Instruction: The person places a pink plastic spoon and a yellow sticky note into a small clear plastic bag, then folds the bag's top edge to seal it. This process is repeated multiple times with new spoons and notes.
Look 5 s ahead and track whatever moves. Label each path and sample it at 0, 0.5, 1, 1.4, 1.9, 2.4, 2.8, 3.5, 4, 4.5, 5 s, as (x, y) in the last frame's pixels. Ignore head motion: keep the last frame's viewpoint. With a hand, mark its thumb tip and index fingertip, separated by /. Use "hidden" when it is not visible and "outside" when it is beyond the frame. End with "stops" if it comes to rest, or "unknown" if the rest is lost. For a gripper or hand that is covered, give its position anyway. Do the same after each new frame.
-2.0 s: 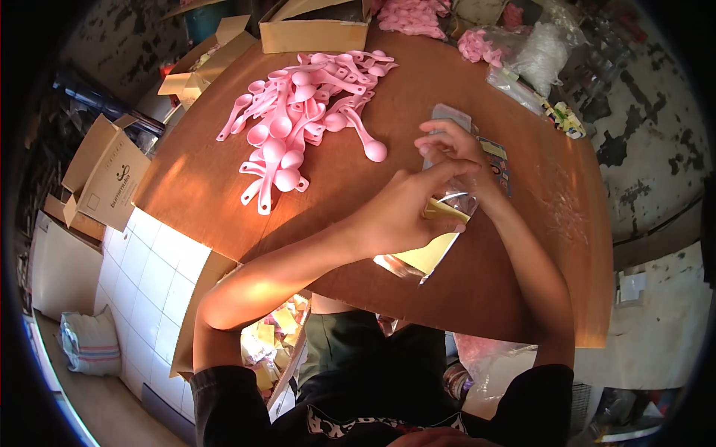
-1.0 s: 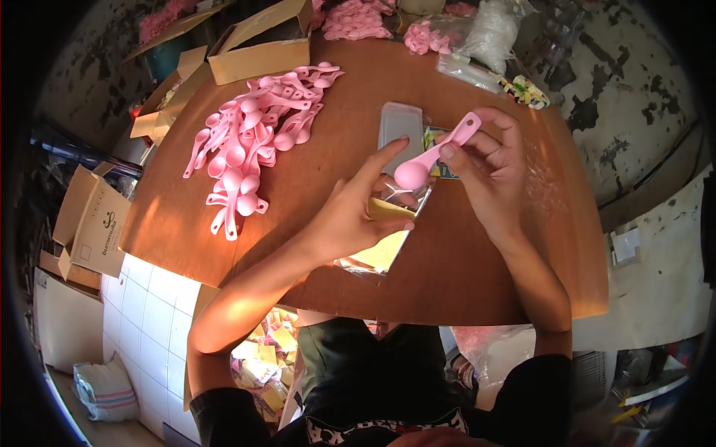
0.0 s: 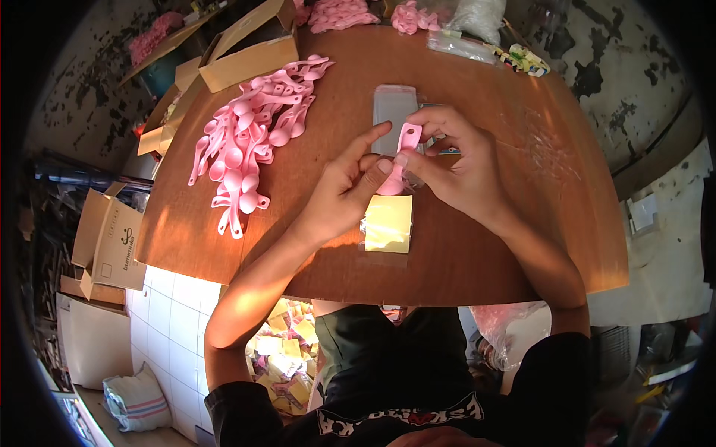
pink plastic spoon: (401, 163) (389, 185) (419, 179) (463, 159) (434, 251) (450, 250) (464, 262) (451, 238) (457, 202) (430, 212) (426, 210)
clear plastic bag with yellow note: (388, 220) (376, 238) (405, 217) (449, 161) (418, 260) (431, 253) (449, 258) (436, 245) (440, 203) (420, 237) (417, 241)
left hand: (391, 167)/(386, 125) (383, 157)/(375, 117) (414, 146)/(399, 82) (415, 171)/(367, 90) (423, 180)/(433, 174) (437, 225)/(450, 189) (423, 252)/(457, 220) (413, 227)/(426, 183) (436, 240)/(396, 147) (416, 235)/(401, 188) (382, 205)/(383, 192)
right hand: (406, 153)/(411, 130) (405, 162)/(406, 147) (425, 144)/(431, 115) (473, 106)/(470, 65) (458, 185)/(453, 169) (456, 201)/(463, 190) (478, 211)/(482, 209) (520, 162)/(521, 139) (468, 184)/(471, 175) (444, 202)/(435, 190) (441, 203)/(434, 194)

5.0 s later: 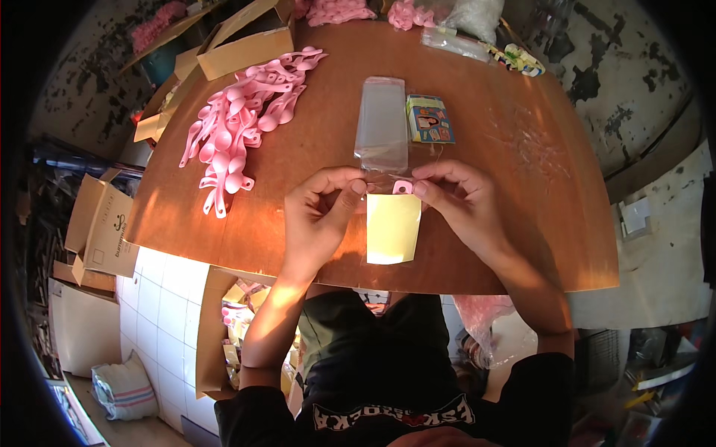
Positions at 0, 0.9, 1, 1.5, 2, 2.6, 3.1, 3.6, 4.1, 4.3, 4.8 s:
clear plastic bag: hidden hidden hidden hidden (381, 129) (384, 134) (386, 138) (351, 142) (369, 188) (380, 188) (382, 208)
yellow paper note: hidden hidden hidden hidden hidden hidden (426, 109) (442, 115) (407, 151) (392, 176) (377, 211)
left hand: (359, 186)/(362, 174) (354, 199)/(368, 193) (358, 200)/(368, 192) (333, 324)/(339, 283) (316, 372)/(327, 333) (374, 191)/(377, 162) (375, 146)/(373, 117) (351, 123)/(354, 123) (387, 164)/(392, 164) (397, 170)/(402, 167) (403, 165)/(406, 146)
right hand: (418, 186)/(412, 177) (424, 203)/(410, 200) (422, 208)/(409, 201) (395, 255)/(385, 221) (390, 153)/(395, 151) (410, 122)/(409, 128) (416, 141)/(416, 137) (467, 118)/(469, 113) (440, 137)/(441, 133) (423, 153)/(424, 146) (405, 184)/(399, 168)

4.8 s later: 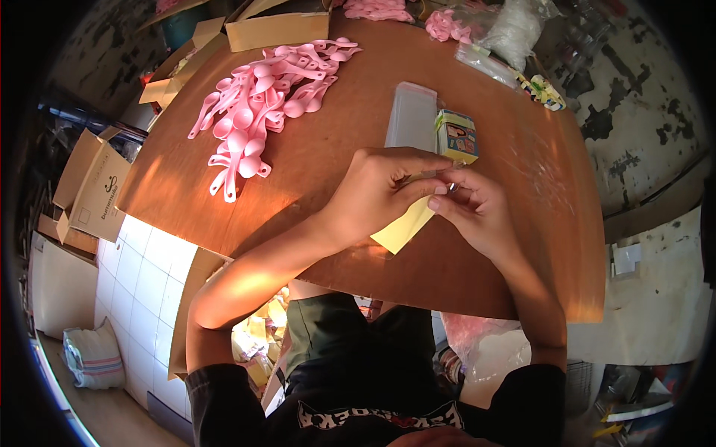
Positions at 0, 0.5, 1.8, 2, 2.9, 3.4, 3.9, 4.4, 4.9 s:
clear plastic bag: (407, 221) (401, 219) (401, 237) (404, 243) (398, 220) (396, 216) (405, 234) (401, 238) (408, 242)
yellow paper note: (405, 225) (405, 212) (398, 234) (401, 240) (397, 218) (400, 217) (412, 237) (402, 244) (405, 247)
pink plastic spoon: hidden hidden (317, 104) (317, 104) (368, 109) (494, 179) (476, 194) (442, 215) (438, 226)
left hand: (438, 183)/(444, 164) (439, 206)/(446, 159) (443, 248)/(471, 200) (442, 252)/(467, 210) (440, 224)/(457, 174) (430, 223)/(441, 168) (439, 207)/(451, 179) (429, 207)/(446, 182) (426, 223)/(449, 204)
right hand: (433, 201)/(428, 183) (463, 149)/(446, 140) (351, 148)/(337, 140) (386, 181)/(367, 157) (393, 115)/(394, 113) (529, 174)/(522, 170) (491, 184)/(490, 179) (456, 189)/(460, 183) (471, 207)/(473, 202)

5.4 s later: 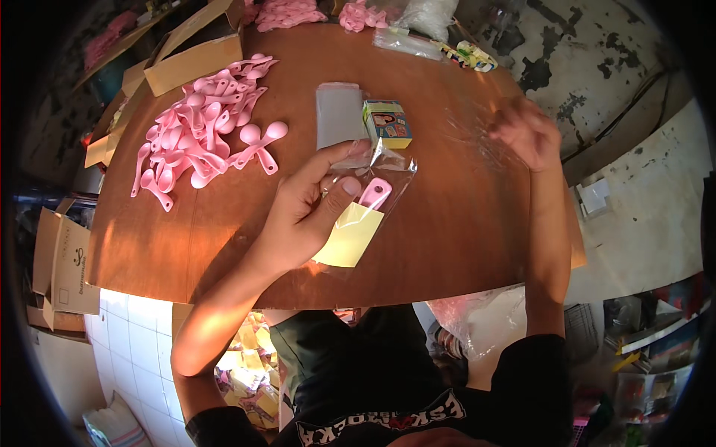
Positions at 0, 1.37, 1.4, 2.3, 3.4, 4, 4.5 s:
clear plastic bag: (359, 216) (366, 185) (365, 186) (363, 213) (352, 210) hidden hidden
yellow paper note: (349, 235) (363, 196) (362, 198) (362, 213) (352, 212) hidden hidden
pink plastic spoon: (373, 198) (376, 162) (375, 163) (381, 177) hidden hidden hidden
left hand: (354, 186)/(365, 151) (368, 195)/(353, 142) (367, 195)/(352, 143) (338, 176)/(348, 166) (345, 205)/(348, 162) (247, 377)/(229, 352) (333, 238)/(339, 208)
right hand: (502, 119)/(493, 114) (393, 154)/(383, 147) (392, 160)/(382, 153) (394, 180)/(384, 175) (371, 213)/(371, 184) (345, 197)/(340, 172) (341, 189)/(342, 158)

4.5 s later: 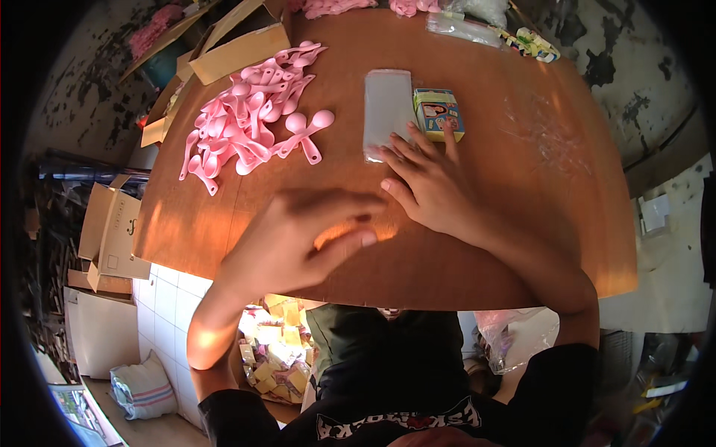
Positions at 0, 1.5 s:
clear plastic bag: (388, 114) (361, 171)
yellow paper note: (440, 114) (453, 134)
left hand: (366, 239)/(374, 208) (364, 149)/(370, 153)
right hand: (388, 182)/(391, 150) (489, 129)/(486, 117)

